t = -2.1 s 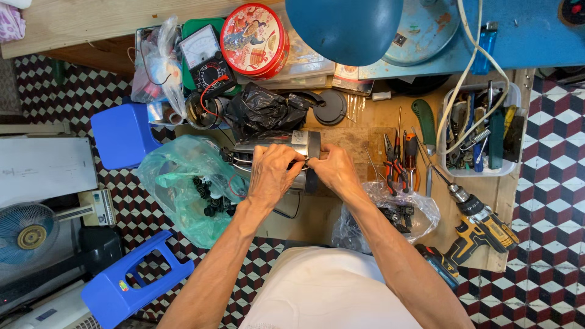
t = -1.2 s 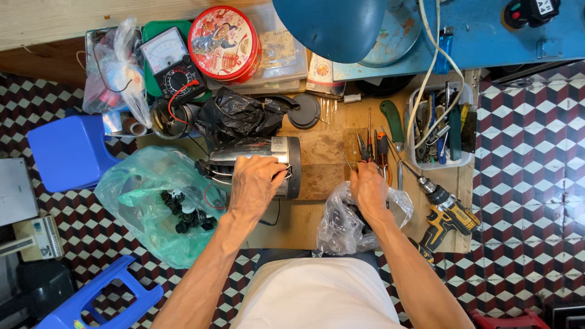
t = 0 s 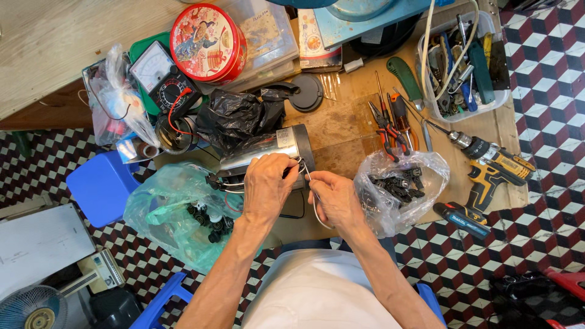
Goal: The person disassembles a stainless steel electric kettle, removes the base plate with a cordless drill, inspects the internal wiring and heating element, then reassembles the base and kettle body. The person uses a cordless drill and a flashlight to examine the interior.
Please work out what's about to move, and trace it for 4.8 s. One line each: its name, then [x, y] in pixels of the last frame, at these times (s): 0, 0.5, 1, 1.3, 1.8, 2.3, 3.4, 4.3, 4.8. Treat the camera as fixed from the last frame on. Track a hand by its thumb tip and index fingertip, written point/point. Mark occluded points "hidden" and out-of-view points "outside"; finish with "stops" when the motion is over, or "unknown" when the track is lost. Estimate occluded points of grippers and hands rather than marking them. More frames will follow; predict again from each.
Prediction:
stainless steel electric kettle: [266, 158] [280, 152] [287, 143] [289, 136] [290, 132] [291, 132] [288, 129] [292, 128] [292, 127]
round dark plastic kettle base plate: [305, 154] [319, 149] [327, 140] [329, 134] [329, 130] [332, 127] [332, 123] [337, 123] [335, 114]
thin looped metal wire tool: [315, 203] [313, 201] [309, 201] [306, 198] [313, 194] [329, 196] [412, 155] [378, 164] [343, 167]
left hand: [296, 168]/[292, 166] [309, 163]/[305, 161] [319, 158]/[316, 150] [319, 150]/[318, 144] [318, 149]/[316, 144] [323, 149]/[323, 141] [327, 142]/[325, 133] [332, 142]/[330, 133] [324, 143]/[324, 133]
right hand: [312, 182]/[305, 180] [320, 172]/[313, 172] [323, 168]/[318, 170] [322, 163]/[318, 166] [327, 159]/[320, 163] [333, 157]/[329, 160] [367, 139]/[360, 130] [348, 134]/[343, 128] [331, 140]/[328, 126]

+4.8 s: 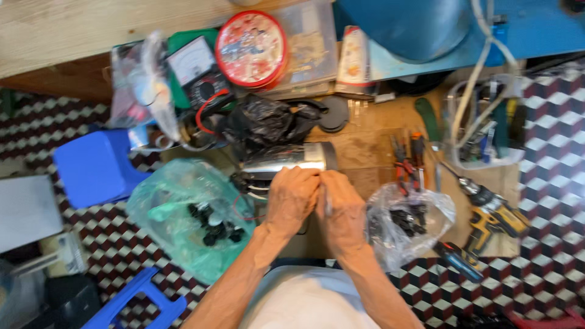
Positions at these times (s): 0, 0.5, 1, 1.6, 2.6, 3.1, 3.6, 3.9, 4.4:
stainless steel electric kettle: [288, 169] [289, 176] [294, 183] [299, 182] [307, 183] [306, 185] [312, 177] stops
round dark plastic kettle base plate: [330, 164] [333, 184] [338, 204] [343, 205] [349, 208] [348, 207] [353, 193] [356, 184] [348, 171]
thin looped metal wire tool: [328, 201] [343, 155] [296, 154] [300, 151] [289, 157] [288, 155] [314, 134] [334, 141] [382, 180]
left hand: [316, 189]/[318, 180] [323, 191]/[320, 185] [322, 194]/[324, 185] [326, 191]/[325, 185] [328, 196]/[328, 191] [329, 198]/[329, 189] [324, 191]/[327, 175] [325, 189]/[321, 173] [328, 196]/[306, 188]
right hand: [323, 188]/[323, 175] [328, 165]/[328, 162] [318, 170]/[318, 170] [317, 165]/[319, 165] [310, 169]/[307, 168] [314, 169]/[312, 166] [321, 151]/[324, 156] [326, 154]/[325, 153] [350, 171]/[341, 163]

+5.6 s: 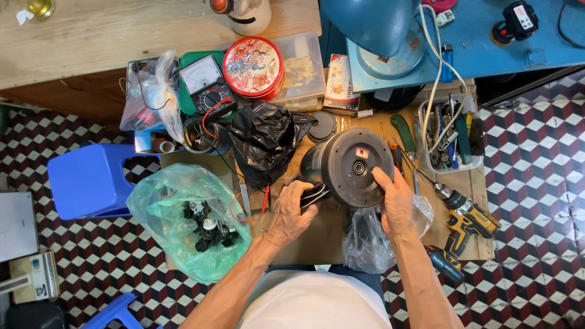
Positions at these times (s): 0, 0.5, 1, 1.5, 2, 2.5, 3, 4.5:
stainless steel electric kettle: [336, 166] [310, 179] [319, 165] [319, 165] [319, 165] [302, 159] [301, 156] [297, 160]
round dark plastic kettle base plate: [360, 168] [314, 178] [324, 162] [324, 162] [324, 162] [310, 156] [308, 151] [304, 156]
yellow and black cordless drill: [466, 221] [466, 221] [466, 221] [472, 217] [541, 253] [406, 213] [400, 188] [358, 170]
left hand: [313, 206]/[307, 191] [303, 220]/[286, 205] [291, 227]/[277, 194] [286, 229]/[277, 210] [285, 172]/[275, 147] [316, 198]/[277, 133] [314, 194]/[275, 128] [315, 189]/[275, 148]
right hand: [373, 170]/[370, 158] [334, 168]/[339, 154] [474, 235]/[464, 236] [442, 215]/[448, 211] [504, 251]/[503, 244] [378, 235]/[391, 207] [377, 213]/[390, 189] [342, 201]/[351, 173]

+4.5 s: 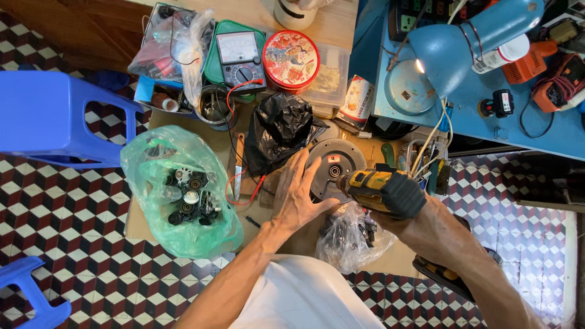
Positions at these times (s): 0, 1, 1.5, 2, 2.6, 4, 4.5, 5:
yellow and black cordless drill: [388, 196] [430, 211] [422, 203] [429, 207] [426, 202] [423, 188] [433, 184] [458, 203]
left hand: [335, 201]/[316, 158] [337, 179]/[329, 177] [305, 60]/[297, 62] [313, 104]/[313, 99] [347, 177]/[339, 157] [357, 180]/[358, 169] [357, 180]/[356, 165] [356, 167]/[352, 162]
right hand: [373, 218]/[379, 197] [401, 228]/[409, 220] [397, 225]/[407, 206] [403, 230]/[406, 218] [397, 223]/[402, 218] [390, 209]/[398, 207] [398, 205]/[403, 213] [426, 221]/[423, 210]

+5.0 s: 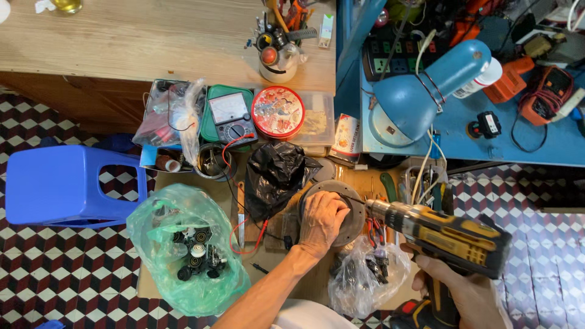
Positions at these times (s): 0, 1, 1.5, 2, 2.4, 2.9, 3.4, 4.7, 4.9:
stainless steel electric kettle: [324, 214] [324, 213] [324, 214] [324, 217] [330, 224] [322, 238] [327, 232] [330, 215] [326, 215]
round dark plastic kettle base plate: [332, 213] [332, 212] [332, 214] [331, 216] [334, 224] [324, 249] [331, 229] [334, 213] [332, 213]
yellow and black cordless drill: [448, 242] [413, 253] [390, 232] [368, 200] [364, 213] [343, 235] outside [429, 268] [429, 268]
left hand: [350, 209]/[345, 205] [330, 206]/[323, 175] [333, 204]/[321, 175] [333, 207]/[321, 180] [334, 211]/[333, 200] [328, 229]/[322, 227] [337, 221]/[327, 218] [282, 116]/[274, 116] [299, 186]/[291, 178]
right hand: [425, 260]/[422, 246] [387, 263]/[390, 246] [369, 251]/[377, 227] [362, 226]/[368, 214] [361, 243]/[375, 212] [344, 263]/[363, 238] outside/[435, 315] [361, 222]/[374, 207] [343, 206]/[360, 190]

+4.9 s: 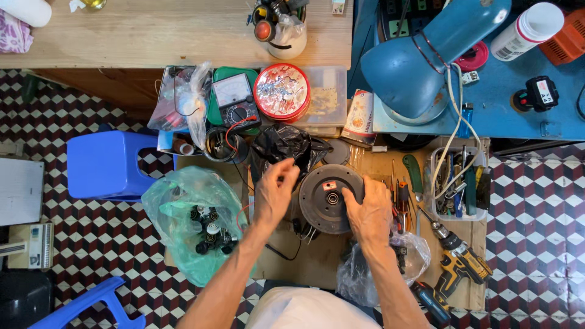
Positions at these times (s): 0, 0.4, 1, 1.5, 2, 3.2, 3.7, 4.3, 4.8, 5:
round dark plastic kettle base plate: [333, 198] [334, 201] [360, 203] [365, 204] [368, 201] stops
left hand: [295, 170]/[290, 161] [300, 197]/[301, 181] [343, 192]/[343, 170] [292, 214]/[294, 208] [309, 241]/[303, 231] [310, 236]/[310, 228] [316, 238]/[309, 228] [318, 239]/[312, 229] stops
right hand: [345, 191]/[365, 174] [353, 188]/[365, 178] [379, 194]/[380, 186] [373, 198]/[364, 192] [372, 201]/[365, 196] [370, 203]/[363, 195] stops

